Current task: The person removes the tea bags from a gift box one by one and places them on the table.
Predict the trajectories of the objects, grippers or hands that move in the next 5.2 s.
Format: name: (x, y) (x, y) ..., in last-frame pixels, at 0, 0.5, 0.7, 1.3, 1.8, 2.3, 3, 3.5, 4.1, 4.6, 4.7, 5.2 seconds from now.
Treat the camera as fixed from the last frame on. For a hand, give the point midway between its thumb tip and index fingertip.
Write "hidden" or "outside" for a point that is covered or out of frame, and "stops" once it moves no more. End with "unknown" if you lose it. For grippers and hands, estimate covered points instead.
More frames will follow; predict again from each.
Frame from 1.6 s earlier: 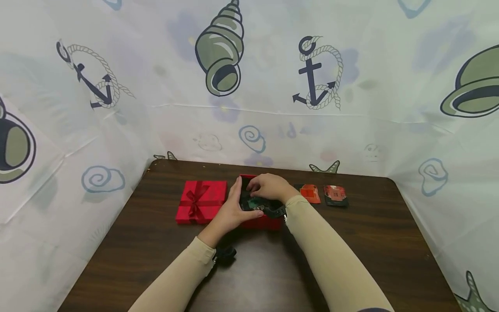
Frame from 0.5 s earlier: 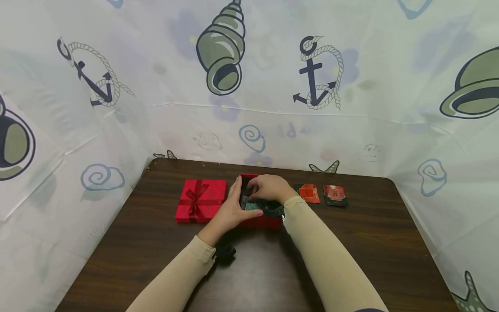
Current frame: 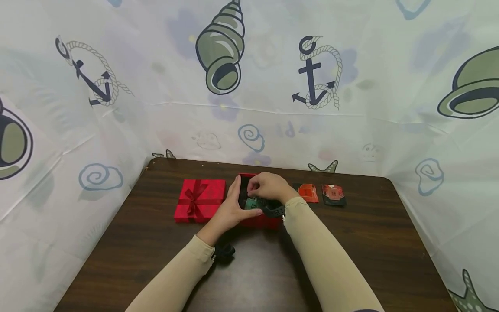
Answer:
teal and black tea bag: (252, 203) (253, 192) (254, 190) (256, 187) (256, 178) (261, 180) (279, 192) (287, 192) (348, 183) (372, 194) (371, 195) (361, 200)
right hand: (242, 194) (246, 176) (246, 174) (245, 177) (249, 175) (258, 178) (273, 192) (281, 191) (344, 183) (367, 192) (366, 194) (356, 201)

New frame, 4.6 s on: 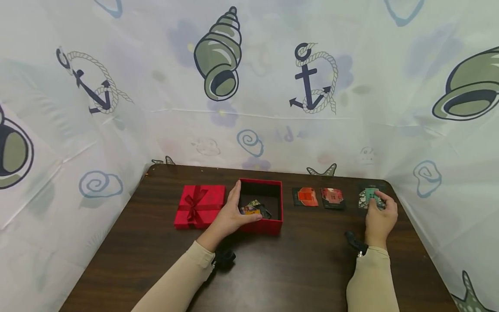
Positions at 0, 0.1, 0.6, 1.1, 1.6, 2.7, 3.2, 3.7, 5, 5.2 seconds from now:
teal and black tea bag: (371, 197) (370, 197) (361, 203) stops
right hand: (366, 194) (365, 196) (356, 204) (352, 202) (353, 201) (373, 202) (384, 209) unknown

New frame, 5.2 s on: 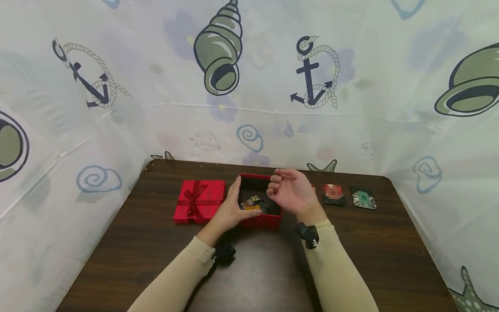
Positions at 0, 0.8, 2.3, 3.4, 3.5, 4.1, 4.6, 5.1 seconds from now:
yellow and black tea bag: (251, 205) (251, 205) (248, 206) (248, 204) (248, 202) (251, 198) (252, 195) (255, 188)
right hand: (272, 170) (244, 190) (244, 201) (246, 202) (245, 199) (240, 188) (241, 191) (249, 184)

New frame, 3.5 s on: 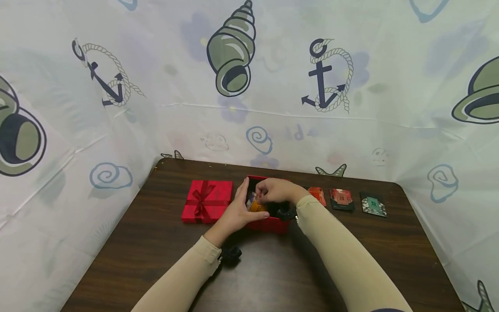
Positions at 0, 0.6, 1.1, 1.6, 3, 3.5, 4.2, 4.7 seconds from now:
yellow and black tea bag: (257, 204) (259, 200) (261, 196) (264, 190) (314, 221) stops
right hand: (253, 200) (249, 189) (249, 193) (257, 186) (307, 218) (307, 219) (305, 221) (320, 211)

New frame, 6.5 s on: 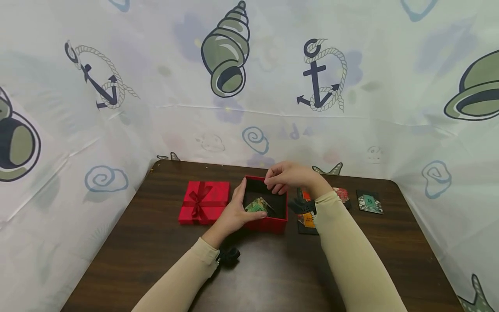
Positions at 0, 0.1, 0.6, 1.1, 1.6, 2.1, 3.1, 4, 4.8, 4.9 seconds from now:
light green and black tea bag: (257, 206) (257, 206) (257, 206) (257, 206) (255, 206) (252, 207) (258, 192) (269, 181) (304, 193) (310, 197)
right hand: (259, 184) (255, 185) (247, 194) (245, 196) (247, 197) (247, 207) (252, 182) (263, 177) (293, 202) (300, 206)

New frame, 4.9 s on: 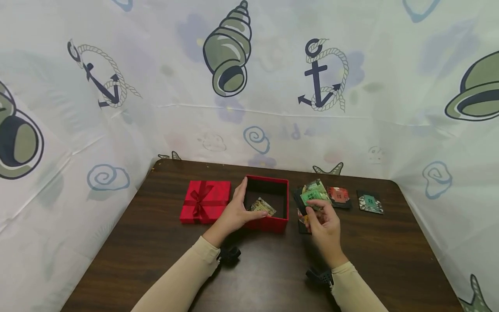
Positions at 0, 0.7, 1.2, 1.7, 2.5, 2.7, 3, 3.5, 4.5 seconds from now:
light green and black tea bag: (311, 197) (349, 226) (345, 227) (341, 225) stops
right hand: (301, 206) (339, 220) (339, 227) (333, 229) (328, 231) (328, 231) (328, 230) (286, 212) (243, 184)

